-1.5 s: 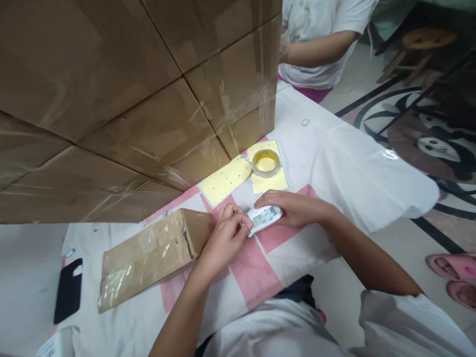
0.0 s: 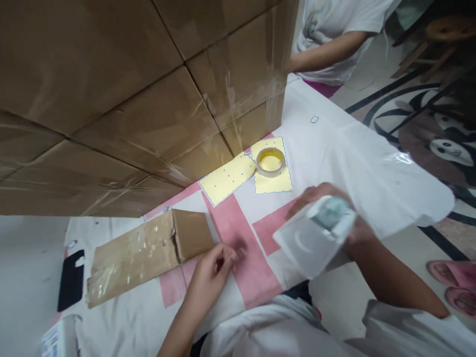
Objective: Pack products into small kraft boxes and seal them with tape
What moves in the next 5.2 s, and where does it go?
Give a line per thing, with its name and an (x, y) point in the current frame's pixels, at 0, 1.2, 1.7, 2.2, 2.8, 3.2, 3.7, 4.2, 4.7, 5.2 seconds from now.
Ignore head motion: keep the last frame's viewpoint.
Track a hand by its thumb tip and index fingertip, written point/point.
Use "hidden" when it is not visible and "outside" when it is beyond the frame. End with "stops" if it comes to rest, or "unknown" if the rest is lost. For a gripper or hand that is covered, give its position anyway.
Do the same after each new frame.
white packaged product: (315, 236) (311, 148) stops
small taped kraft box: (149, 254) (149, 254) (145, 256) (160, 245) (154, 249) (146, 254) (133, 261) stops
small blue-edged sticker: hidden hidden (117, 279) (117, 279) (117, 279) (117, 279) (117, 279) (114, 282) (98, 339) (144, 314)
left hand: (236, 254)/(234, 266) (157, 304)/(163, 302) (81, 334)/(77, 321) (150, 279)/(142, 259) (148, 279)/(140, 260) (146, 279)/(140, 261) (94, 309)/(89, 303) (111, 283)/(119, 277) (110, 329)/(114, 323) (135, 315)/(143, 314)
right hand: (342, 244)/(310, 203) (165, 329)/(166, 299) (76, 300)/(85, 310) (122, 256)/(131, 257) (133, 251)/(139, 251) (136, 245)/(129, 247) (135, 208)/(130, 209) (191, 204)/(195, 204) (103, 347)/(101, 343) (164, 267)/(164, 274)

